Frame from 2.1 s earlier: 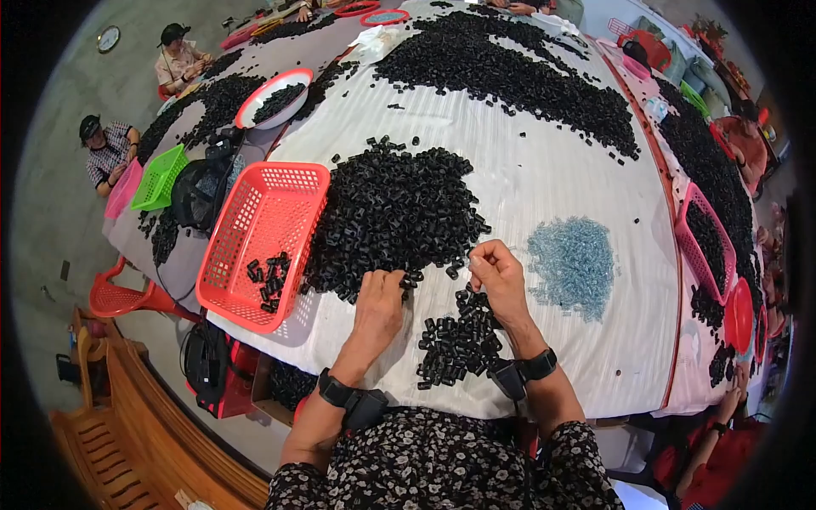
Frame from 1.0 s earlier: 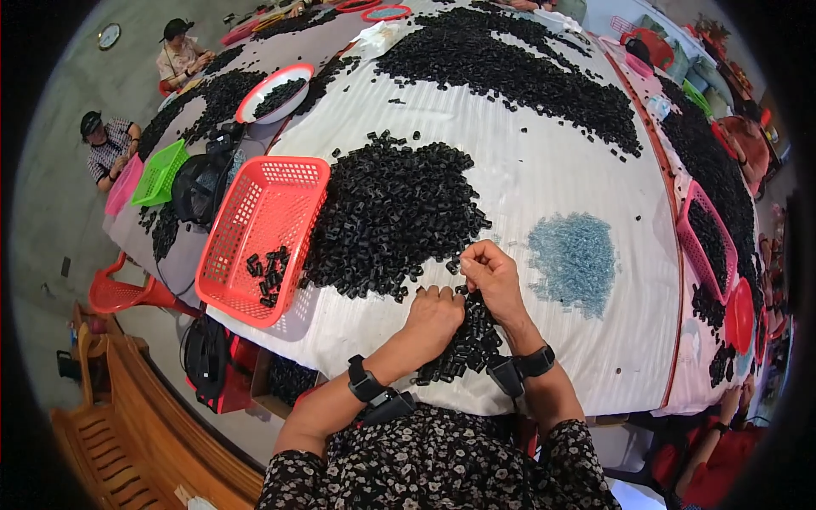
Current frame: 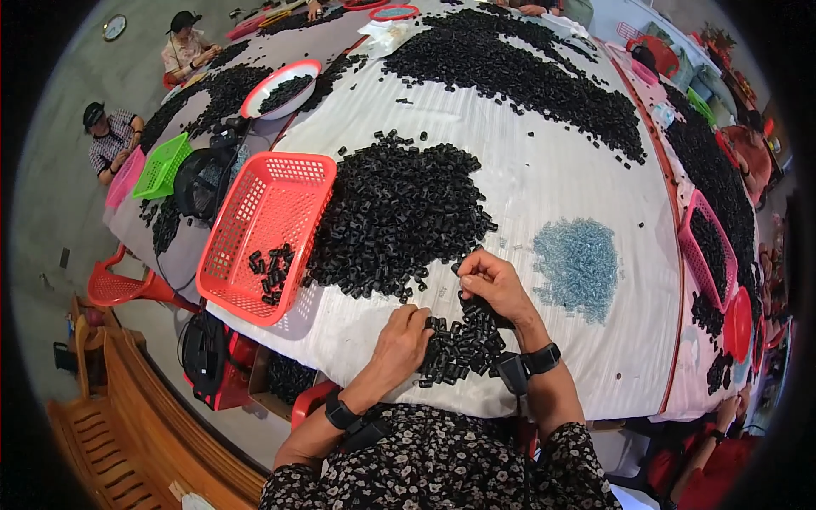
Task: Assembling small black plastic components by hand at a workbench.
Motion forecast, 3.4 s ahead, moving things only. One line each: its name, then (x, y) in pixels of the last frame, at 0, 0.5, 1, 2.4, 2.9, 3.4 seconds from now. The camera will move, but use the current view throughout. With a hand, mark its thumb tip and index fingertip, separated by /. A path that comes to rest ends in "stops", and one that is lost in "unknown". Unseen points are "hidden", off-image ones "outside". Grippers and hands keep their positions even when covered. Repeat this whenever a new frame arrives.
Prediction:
black plastic cap: hidden hidden hidden (407, 308) (415, 318) (406, 335)
tiny clear blue plastic piece: (469, 266) (468, 271) (467, 267) (435, 298) (423, 317) (410, 333)
left hand: (427, 330)/(428, 315) (396, 311)/(402, 299) (401, 293)/(400, 280) (415, 312)/(411, 306) (420, 325)/(415, 320) (402, 339)/(406, 334)
right hand: (465, 276)/(465, 273) (469, 273)/(469, 269) (470, 266)/(470, 264) (438, 296)/(439, 294) (427, 309)/(425, 306) (413, 330)/(417, 329)

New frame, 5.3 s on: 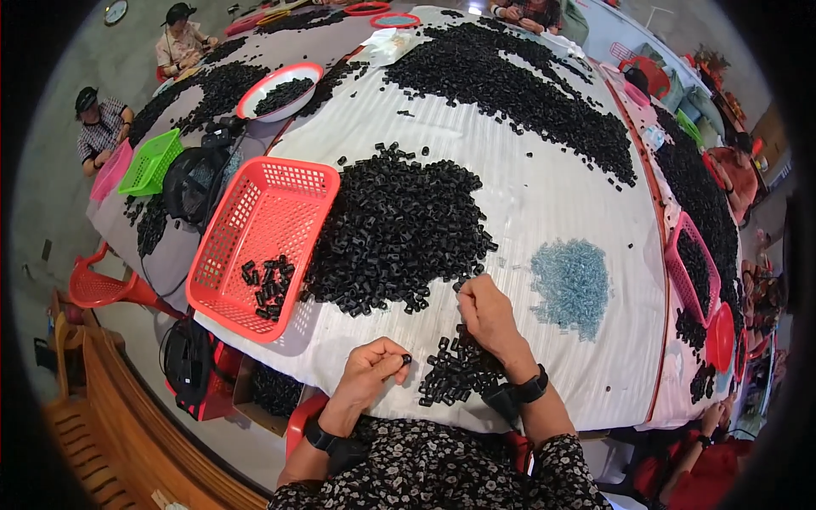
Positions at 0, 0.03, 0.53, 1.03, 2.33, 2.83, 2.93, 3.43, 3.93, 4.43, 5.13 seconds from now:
small black plastic insert: hidden hidden hidden hidden hidden hidden hidden (458, 292) (452, 302) (428, 331) (410, 351)
right hand: (461, 300)/(465, 296) (465, 296)/(468, 293) (469, 294)/(466, 287) (509, 273)/(507, 267) (472, 298)/(467, 290) (476, 296)/(463, 277) (472, 294)/(461, 277) (468, 292)/(462, 286) (448, 306)/(452, 298) (434, 331)/(427, 322) (419, 354)/(410, 344)

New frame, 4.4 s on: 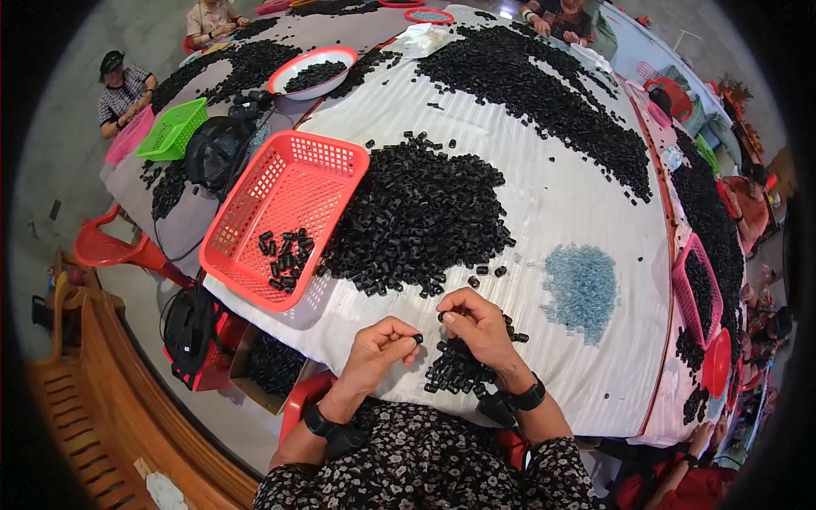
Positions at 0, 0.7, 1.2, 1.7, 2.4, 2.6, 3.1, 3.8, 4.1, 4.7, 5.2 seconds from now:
black plastic cap: (418, 338) (417, 336) hidden hidden (250, 270) (247, 244) stops
black plastic cap: hidden hidden hidden hidden hidden hidden (473, 281) (448, 314) (444, 332) (435, 344) (425, 345)
small black plastic insert: (441, 316) (422, 334) hidden hidden hidden hidden hidden hidden hidden hidden hidden
tiny clear blue plastic piece: hidden hidden hidden hidden hidden hidden hidden (471, 312) (450, 327) hidden hidden
left hand: (412, 339)/(416, 336) (413, 338)/(416, 335) (413, 337)/(411, 341) (422, 332)/(417, 337) (266, 271)/(251, 262) (266, 264)/(245, 250) (454, 298)/(469, 287) (445, 316)/(452, 309) (440, 334)/(444, 326) (434, 348)/(435, 341) (420, 347)/(422, 339)
right hand: (447, 316)/(440, 307) (430, 338)/(422, 328) (415, 350)/(417, 327) (423, 344)/(422, 324) (529, 276)/(527, 266) (531, 271)/(531, 265) (517, 272)/(517, 263) (477, 302)/(476, 302) (456, 324)/(458, 323) (442, 339)/(451, 341) (491, 296)/(493, 296)

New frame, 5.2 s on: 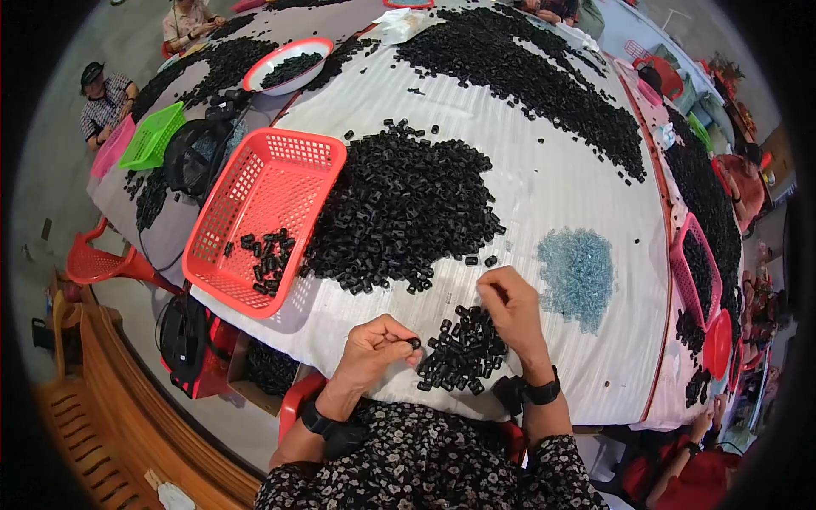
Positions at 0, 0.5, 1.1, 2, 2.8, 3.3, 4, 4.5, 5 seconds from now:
black plastic cap: (414, 343) (416, 345) (409, 332) (406, 332) (396, 332) (391, 324) (391, 332) hidden hidden
small black plastic insert: hidden hidden hidden hidden (414, 282) (399, 317) hidden hidden hidden
left hand: (409, 345)/(411, 337) (409, 347)/(414, 341) (402, 336)/(407, 326) (400, 334)/(404, 325) (389, 335)/(393, 326) (388, 329)/(389, 320) (391, 333)/(389, 327) (382, 334)/(379, 334) (381, 334)/(377, 335)
right hand: (481, 288)/(484, 288) (445, 304)/(451, 297) (447, 309)/(448, 297) (446, 294)/(450, 289) (419, 287)/(423, 280) (405, 318)/(402, 310) (404, 339)/(396, 323) (395, 348)/(394, 336) (399, 344)/(395, 334)

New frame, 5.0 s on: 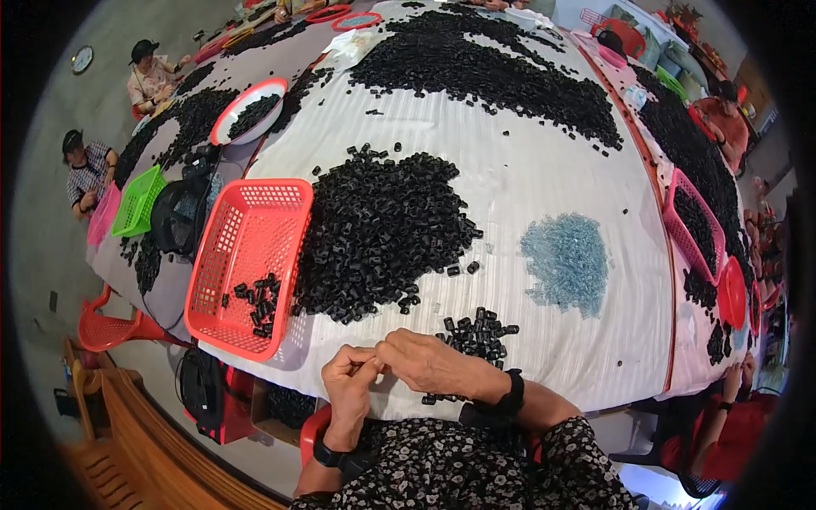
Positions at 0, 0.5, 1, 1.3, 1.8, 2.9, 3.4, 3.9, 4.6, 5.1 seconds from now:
black plastic cap: hidden hidden hidden hidden hidden (400, 300) (397, 316) (400, 332) (389, 335) (396, 348)
tiny clear blue plastic piece: hidden hidden hidden hidden hidden (436, 293) (414, 317) (412, 322) (410, 329) (403, 350)
left hand: (378, 358)/(375, 359) (381, 355)/(376, 361) (373, 352)/(372, 344) (268, 334)/(260, 319) (375, 321)/(374, 314) (400, 307)/(397, 301) (399, 321)/(391, 312) (408, 339)/(394, 325) (388, 340)/(383, 333) (393, 353)/(390, 344)
right hand: (395, 365)/(389, 356) (392, 366)/(383, 345) (394, 358)/(388, 341) (447, 308)/(441, 300) (445, 292)/(441, 285) (442, 294)/(443, 289) (420, 320)/(420, 314) (418, 330)/(410, 320) (416, 329)/(414, 323) (412, 349)/(411, 346)

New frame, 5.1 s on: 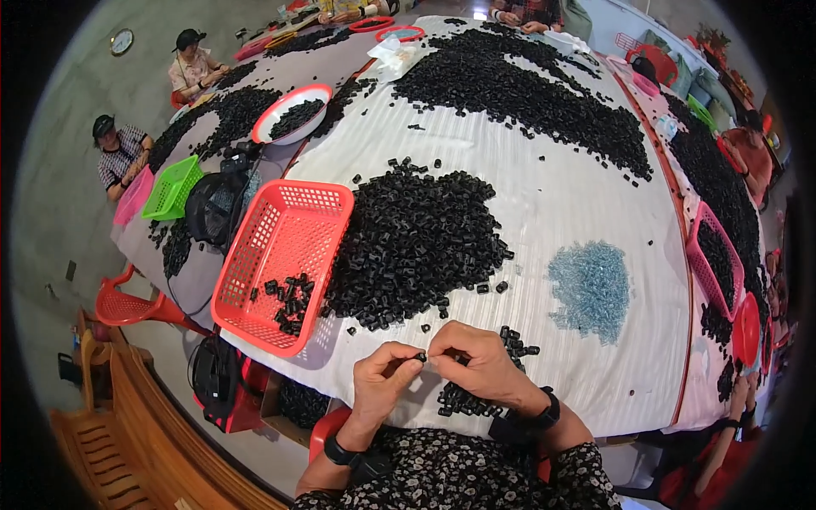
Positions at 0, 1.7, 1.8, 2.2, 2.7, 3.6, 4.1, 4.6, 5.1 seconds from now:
black plastic cap: (421, 357) (409, 353) (410, 353) (415, 355) (390, 346) (347, 329) hidden hidden hidden
small black plastic insert: hidden (430, 336) (428, 339) (420, 351) hidden hidden hidden hidden hidden
left hand: (417, 362)/(415, 353) (403, 357)/(406, 350) (404, 356)/(408, 350) (412, 360)/(415, 352) (412, 359)/(411, 362) (340, 333)/(341, 320) (278, 315)/(273, 298) (437, 328)/(441, 320) (450, 311)/(455, 301)
right hand: (437, 359)/(437, 357) (436, 340)/(433, 331) (435, 342)/(433, 334) (426, 353)/(422, 346) (418, 373)/(414, 350) (502, 284)/(500, 267) (522, 272)/(525, 267) (501, 278)/(503, 279) (528, 259)/(528, 267)

